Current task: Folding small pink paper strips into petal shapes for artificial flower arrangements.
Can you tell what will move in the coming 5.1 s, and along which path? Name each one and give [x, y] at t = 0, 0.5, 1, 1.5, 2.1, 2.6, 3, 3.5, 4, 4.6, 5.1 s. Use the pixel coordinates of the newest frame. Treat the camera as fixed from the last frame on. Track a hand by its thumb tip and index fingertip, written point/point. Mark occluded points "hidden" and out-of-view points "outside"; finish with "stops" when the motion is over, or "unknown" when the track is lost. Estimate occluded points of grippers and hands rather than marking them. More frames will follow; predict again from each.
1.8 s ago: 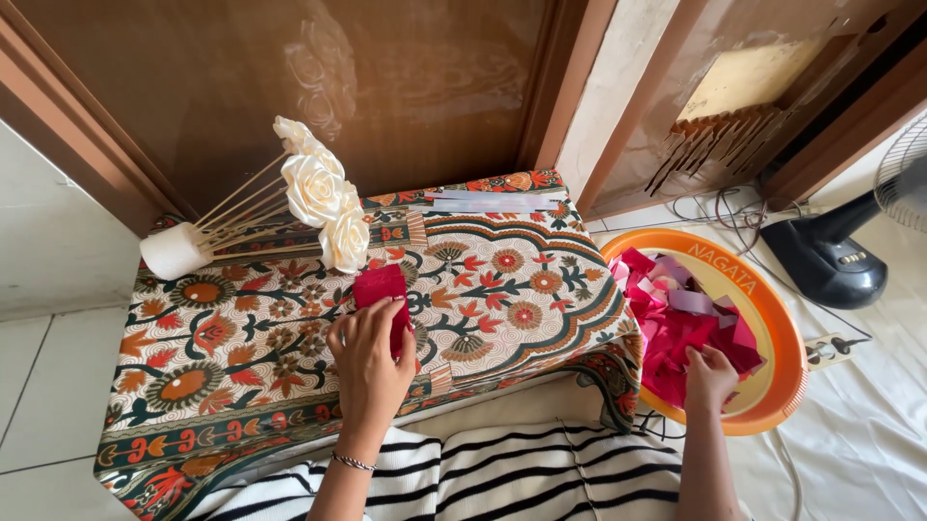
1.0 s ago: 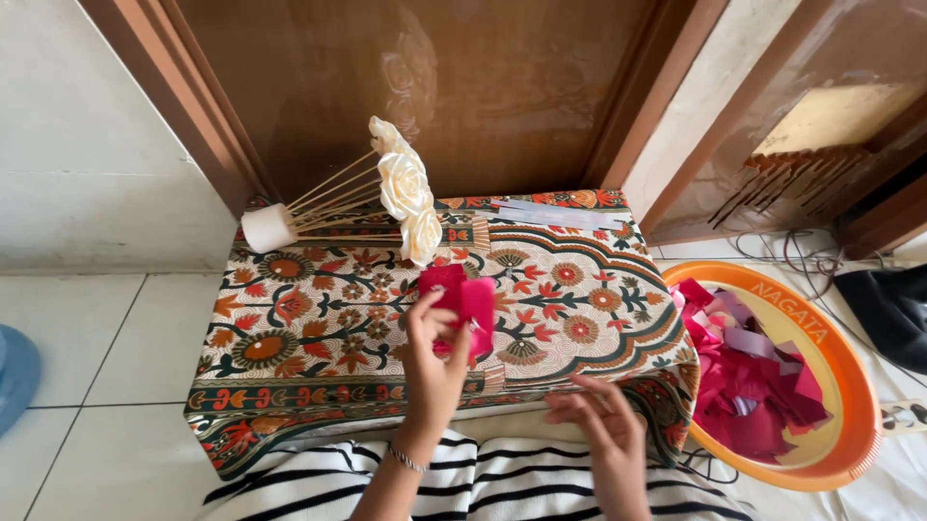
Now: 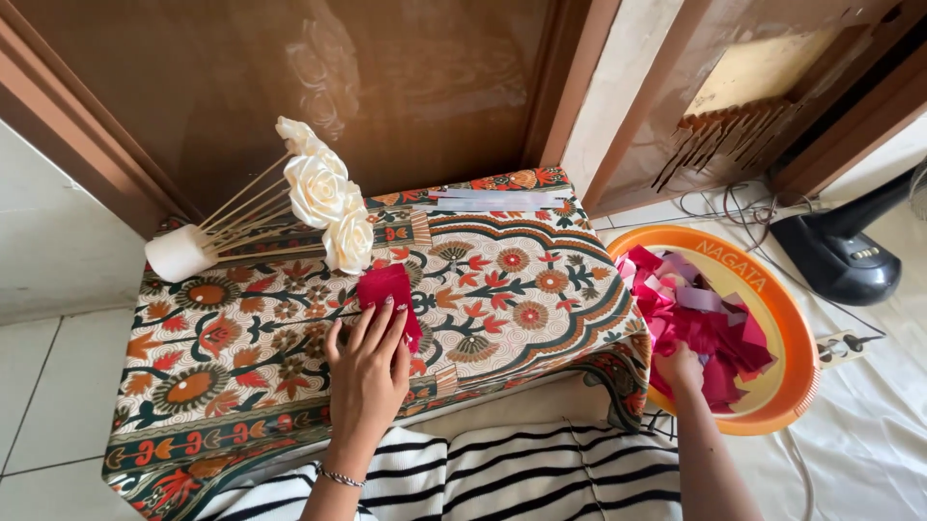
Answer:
dark pink ribbon strip: hidden hidden [686, 344] [669, 344] [417, 347] [395, 310] stops
dark pink ribbon strip: hidden hidden hidden hidden hidden hidden hidden hidden hidden [699, 330] [712, 314]
left hand: [406, 344]/[403, 312] [407, 343]/[404, 315] [406, 341]/[403, 314] [413, 342]/[410, 315] [412, 343]/[401, 327] [400, 309]/[398, 282] [405, 338]/[406, 320] [398, 339]/[396, 318] stops
right hand: [651, 352]/[669, 345] [648, 339]/[662, 350] [681, 337]/[683, 338] [665, 364]/[666, 352] [512, 397]/[511, 370] [626, 393]/[619, 372] [690, 362]/[690, 356] [674, 385]/[680, 395] [674, 383]/[689, 385] [704, 329]/[710, 327] [711, 310]/[711, 313]

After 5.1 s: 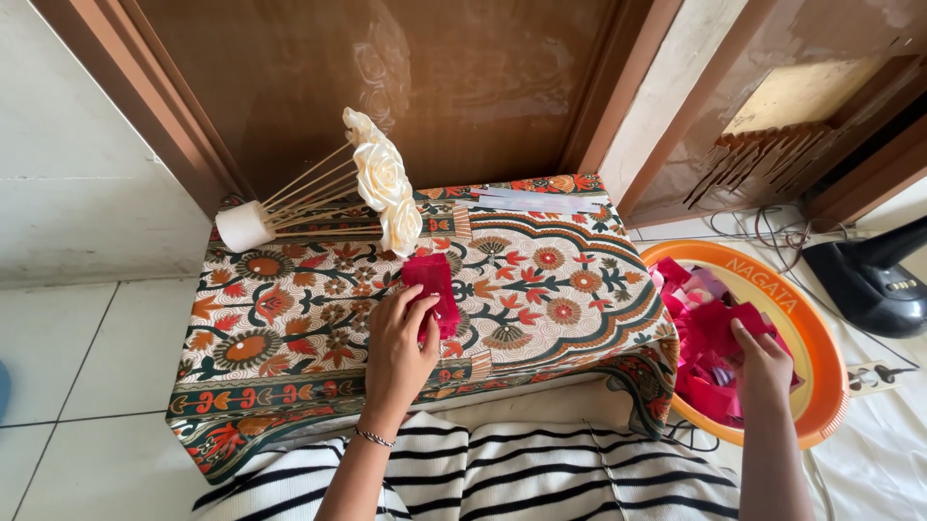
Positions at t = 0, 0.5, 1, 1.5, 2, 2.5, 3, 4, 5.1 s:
dark pink ribbon strip: [742, 329] [724, 358] [723, 341] [585, 331] [432, 293] [436, 292] [434, 286] [434, 286] hidden
dark pink ribbon strip: hidden hidden hidden hidden hidden hidden hidden [697, 350] [430, 288]
left hand: [433, 319]/[433, 298] [437, 321]/[430, 297] [435, 319]/[430, 296] [502, 357]/[523, 328] [428, 309]/[436, 301] [437, 304]/[425, 283] [442, 306]/[441, 292] [447, 308]/[440, 287] [427, 300]/[427, 278]
right hand: [741, 324]/[740, 327] [718, 351]/[734, 359] [736, 347]/[748, 352] [595, 368]/[595, 346] [534, 397]/[537, 353] [696, 381]/[700, 361] [668, 369]/[688, 357] [694, 362]/[701, 363] [645, 381]/[651, 345]

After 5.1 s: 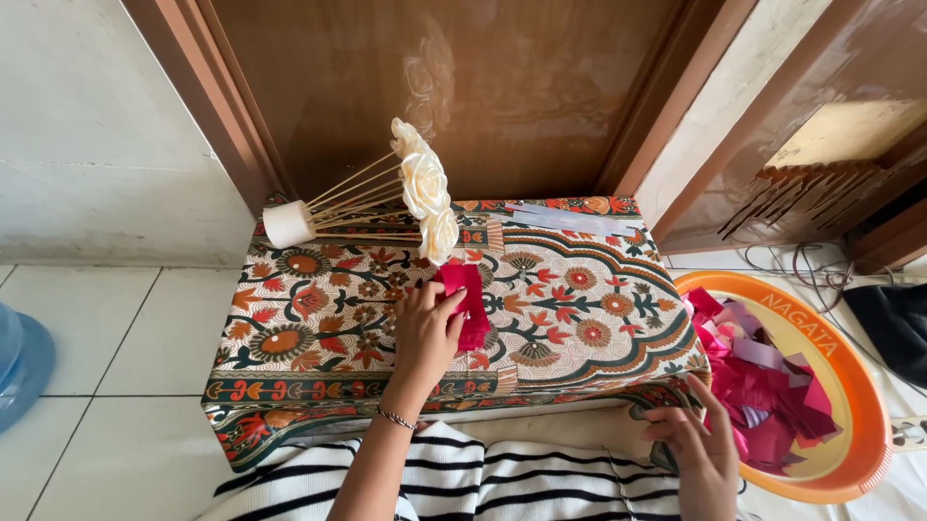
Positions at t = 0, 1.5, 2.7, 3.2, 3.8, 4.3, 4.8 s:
dark pink ribbon strip: hidden [776, 386] [470, 298] stops
left hand: [460, 312]/[461, 291] [478, 327]/[479, 300] [473, 292]/[464, 288] [477, 314]/[474, 293] [474, 319]/[475, 298] stops
right hand: [681, 417]/[688, 379] [776, 397]/[786, 393] [690, 421]/[684, 399] [730, 412]/[737, 407] [722, 423]/[721, 424] [740, 429]/[741, 421] [775, 407]/[781, 378]

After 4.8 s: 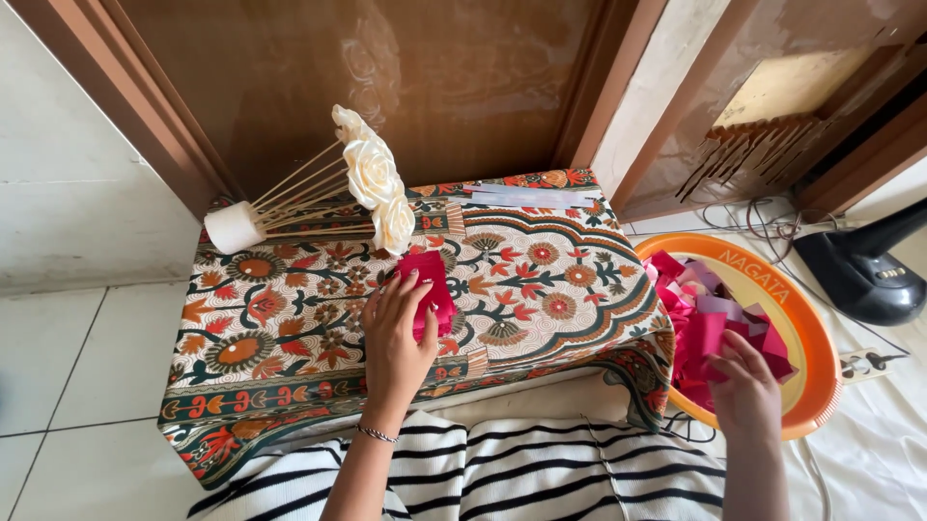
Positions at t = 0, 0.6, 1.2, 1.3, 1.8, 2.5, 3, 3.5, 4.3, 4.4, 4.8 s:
dark pink ribbon strip: [704, 346] [507, 362] [429, 293] [430, 293] [430, 292] [430, 292] [430, 292] [430, 292] hidden hidden hidden
dark pink ribbon strip: hidden hidden hidden hidden hidden [705, 336] [726, 364] [512, 358] [433, 291] [429, 284] [433, 283]
left hand: [431, 313]/[426, 285] [507, 381]/[515, 348] [422, 308]/[424, 274] [431, 307]/[424, 271] [432, 319]/[438, 291] [436, 318]/[444, 287] [441, 320]/[440, 285] [498, 368]/[505, 346] [438, 297]/[422, 276] [440, 303]/[433, 285] [443, 309]/[445, 290]
right hand: [725, 362]/[730, 334] [530, 380]/[523, 360] [648, 386]/[640, 370] [684, 390]/[675, 375] [676, 372]/[679, 373] [690, 345]/[714, 342] [731, 378]/[727, 360] [526, 383]/[527, 344] [672, 380]/[675, 355] [694, 378]/[694, 356] [691, 371]/[694, 364]

